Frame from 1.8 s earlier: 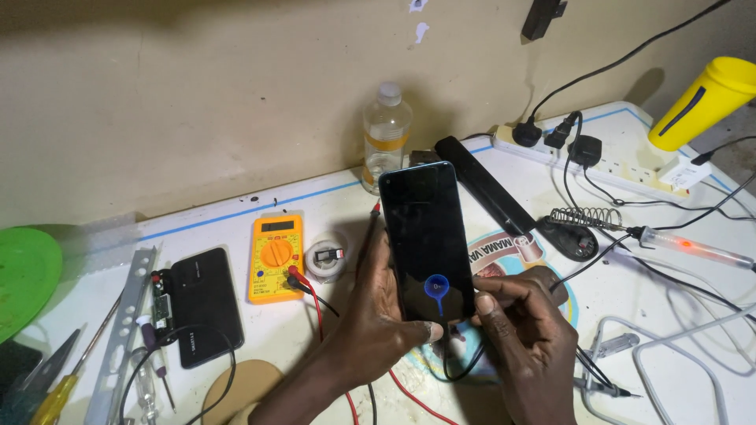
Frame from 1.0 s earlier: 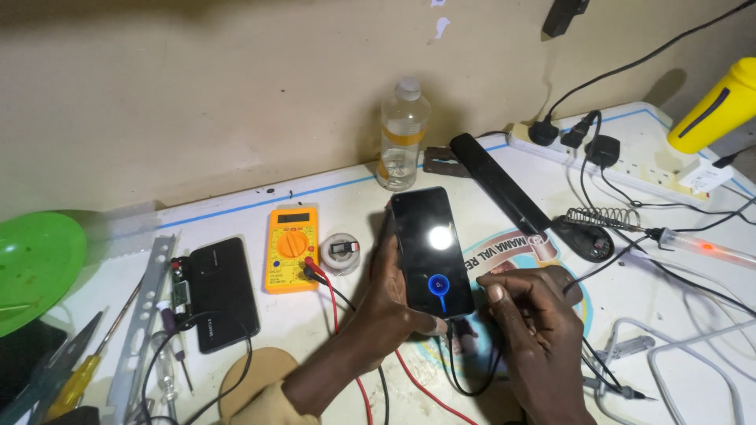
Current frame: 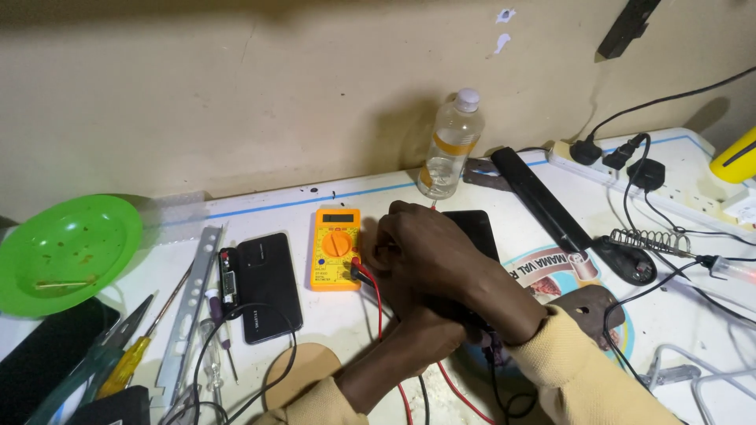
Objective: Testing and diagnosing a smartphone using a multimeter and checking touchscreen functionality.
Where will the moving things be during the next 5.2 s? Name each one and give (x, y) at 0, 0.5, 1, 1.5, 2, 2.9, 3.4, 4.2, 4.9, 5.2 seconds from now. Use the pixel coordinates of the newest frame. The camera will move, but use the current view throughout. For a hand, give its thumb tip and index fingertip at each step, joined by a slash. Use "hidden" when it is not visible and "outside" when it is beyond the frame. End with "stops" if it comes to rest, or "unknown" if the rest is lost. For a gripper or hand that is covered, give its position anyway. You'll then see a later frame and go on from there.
blue-edged smartphone: (475, 254) (478, 274) (480, 275) (476, 275) (463, 266) (445, 238) (494, 314) (510, 329) (516, 320) (516, 320)
SIM card tray: hidden hidden hidden (386, 226) (523, 229) (539, 252) (521, 260) (495, 263) (473, 265) (469, 267)
left hand: (478, 340)/(471, 329) (489, 338)/(481, 313) (490, 340)/(476, 291) (487, 339)/(467, 253) (479, 276)/(471, 224) (440, 236)/(417, 212) (481, 289)/(463, 275) (485, 300)/(473, 316) (466, 265)/(470, 251) (463, 257)/(464, 254)
right hand: (390, 263)/(400, 261) (395, 248)/(391, 246) (384, 253)/(379, 244) (394, 229)/(385, 213) (530, 234)/(531, 216) (552, 270)/(554, 244) (536, 280)/(540, 255) (419, 257)/(422, 254) (483, 270)/(483, 263) (478, 276)/(479, 265)

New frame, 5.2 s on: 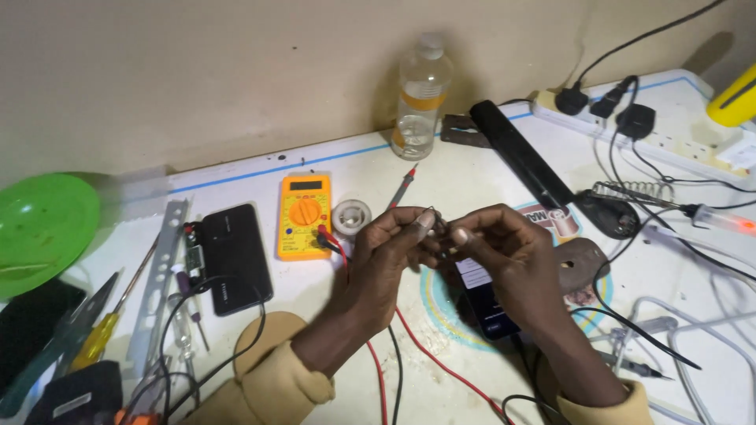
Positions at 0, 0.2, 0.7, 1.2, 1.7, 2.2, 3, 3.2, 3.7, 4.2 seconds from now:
blue-edged smartphone: (482, 290) (482, 290) (482, 290) (482, 290) (482, 290) (482, 290) (482, 290) (482, 290) (480, 274) (481, 263)
SIM card tray: (439, 228) (436, 226) (448, 226) (457, 229) (460, 235) (461, 239) (466, 243) (458, 231) (437, 215) (428, 202)
left hand: (433, 218)/(437, 215) (427, 214)/(429, 221) (445, 232)/(444, 216) (456, 245)/(457, 224) (455, 248)/(462, 228) (463, 254)/(463, 235) (464, 255)/(470, 238) (452, 243)/(457, 228) (427, 224)/(433, 210) (417, 208)/(419, 199)
right hand: (447, 236)/(449, 225) (469, 225)/(472, 221) (467, 233)/(467, 216) (474, 236)/(473, 222) (472, 237)/(472, 223) (469, 243)/(472, 229) (477, 245)/(477, 232) (493, 230)/(488, 228) (456, 299)/(496, 246) (451, 286)/(484, 219)

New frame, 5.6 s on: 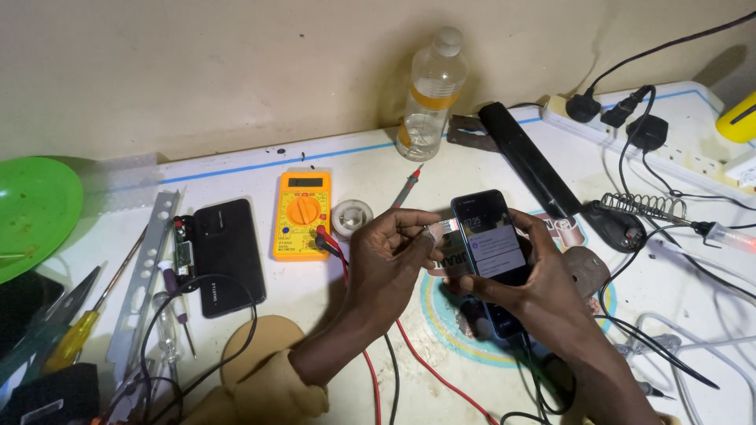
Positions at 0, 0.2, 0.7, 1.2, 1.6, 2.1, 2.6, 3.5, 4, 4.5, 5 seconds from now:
left hand: (433, 233)/(440, 223) (438, 233)/(441, 222) (434, 236)/(440, 229) (435, 234)/(440, 229) (440, 227)/(437, 220) (433, 222)/(431, 218) (432, 219)/(436, 220) (446, 236)/(449, 231) (444, 238)/(449, 231) (440, 244)/(446, 235) (443, 239)/(457, 221)
right hand: (462, 280)/(501, 215) (456, 280)/(501, 215) (452, 283)/(496, 217) (454, 284)/(497, 219) (471, 280)/(498, 223) (491, 285)/(484, 233) (482, 285)/(491, 229) (476, 289)/(494, 221) (469, 290)/(490, 222) (459, 295)/(492, 227) (468, 288)/(500, 223)

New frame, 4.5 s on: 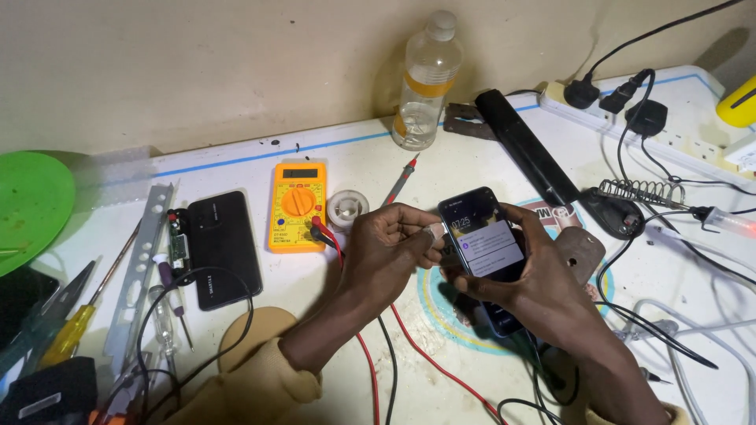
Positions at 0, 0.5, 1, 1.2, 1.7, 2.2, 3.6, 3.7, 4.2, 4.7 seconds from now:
blue-edged smartphone: (490, 260) (499, 255) (497, 256) (495, 257) (492, 259) (490, 256) (482, 211) stops
left hand: (436, 233)/(442, 224) (438, 228)/(453, 210) (441, 228)/(447, 213) (441, 228)/(447, 214) (442, 230)/(437, 211) (443, 225)/(455, 182) (461, 288)/(447, 186) (459, 286)/(444, 186) (458, 291)/(445, 185) (454, 298)/(448, 191)
right hand: (456, 284)/(489, 216) (465, 277)/(497, 211) (463, 277)/(494, 210) (464, 279)/(494, 212) (459, 283)/(491, 209) (457, 280)/(487, 207) (484, 282)/(510, 188) (485, 277)/(509, 187) (480, 274)/(505, 189) (517, 233)/(498, 202)

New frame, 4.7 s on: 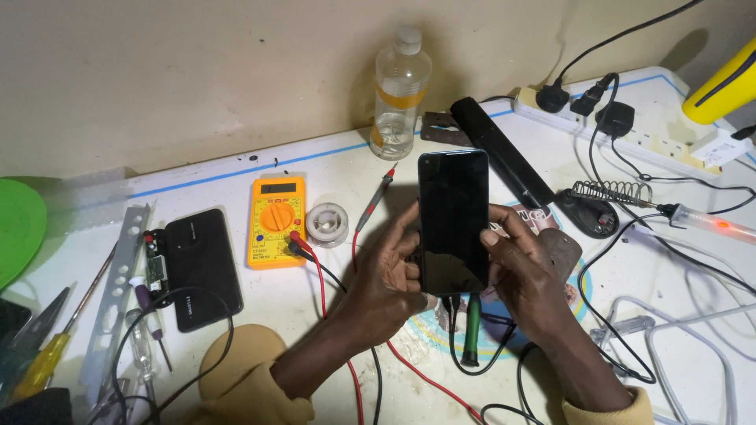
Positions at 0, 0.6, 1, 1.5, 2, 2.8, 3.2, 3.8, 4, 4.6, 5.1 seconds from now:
left hand: (433, 304)/(422, 199) (429, 304)/(419, 199) (429, 302)/(417, 196) (429, 306)/(421, 198) (431, 306)/(416, 195) (428, 256)/(420, 196) (403, 235)/(409, 205) (411, 225)/(416, 181) (413, 225)/(418, 182) (418, 231)/(425, 191) (415, 233)/(422, 195)
right hand: (491, 237)/(472, 207) (459, 282)/(461, 205) (448, 291)/(457, 200) (477, 234)/(459, 203) (444, 294)/(453, 207) (459, 260)/(454, 204) (478, 234)/(481, 215) (477, 233)/(481, 213) (476, 234)/(481, 213) (467, 232)/(455, 204) (471, 263)/(455, 202)

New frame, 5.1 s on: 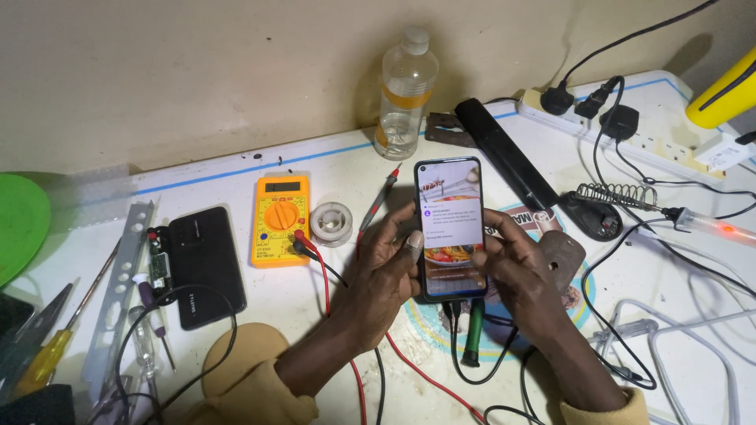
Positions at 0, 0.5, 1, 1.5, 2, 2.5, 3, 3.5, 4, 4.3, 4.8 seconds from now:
blue-edged smartphone: (451, 229) (457, 232) (450, 231) (445, 226) (444, 224) (444, 224) (443, 223) (438, 220) stops
left hand: (422, 234)/(428, 196) (421, 241)/(428, 201) (421, 234)/(428, 195) (410, 232)/(414, 199) (411, 228)/(417, 196) (408, 232)/(413, 202) (407, 234)/(410, 205) (406, 228)/(407, 194) stops
right hand: (477, 265)/(460, 203) (494, 220)/(464, 211) (475, 266)/(463, 209) (467, 286)/(460, 207) (435, 300)/(454, 211) (457, 285)/(460, 211) (472, 281)/(464, 213) (479, 237)/(478, 217) (471, 237)/(473, 214) (470, 237)/(471, 207) (469, 241)/(471, 207)

